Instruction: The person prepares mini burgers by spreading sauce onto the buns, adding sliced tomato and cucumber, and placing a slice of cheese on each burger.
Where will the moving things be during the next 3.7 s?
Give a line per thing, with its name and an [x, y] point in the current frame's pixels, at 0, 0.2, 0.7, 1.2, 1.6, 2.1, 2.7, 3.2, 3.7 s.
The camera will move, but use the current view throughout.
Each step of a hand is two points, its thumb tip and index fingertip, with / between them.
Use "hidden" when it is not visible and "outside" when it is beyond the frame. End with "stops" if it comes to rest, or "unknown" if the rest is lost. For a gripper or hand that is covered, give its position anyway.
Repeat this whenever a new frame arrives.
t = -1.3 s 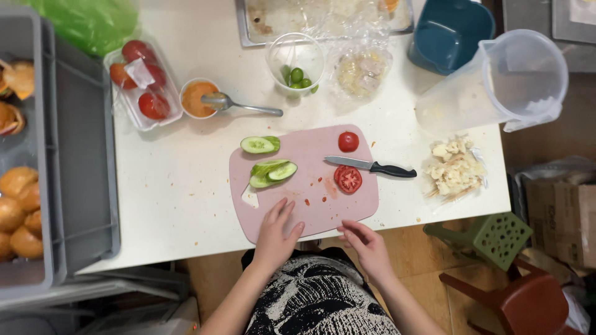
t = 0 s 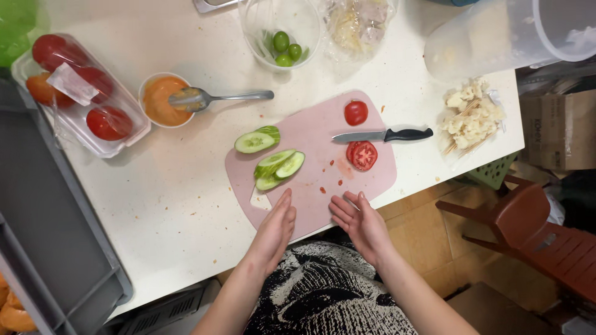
left hand: [286, 199]/[289, 192] [283, 199]/[287, 194] [291, 232]/[285, 217] [321, 235]/[307, 219] [347, 230]/[350, 228] [316, 298]/[314, 270] outside outside outside
right hand: [363, 195]/[344, 194] [364, 195]/[343, 195] [419, 204]/[366, 216] [471, 209]/[406, 219] [425, 221]/[418, 225] [408, 238]/[398, 212] [413, 326]/[307, 326] outside/[279, 334] outside

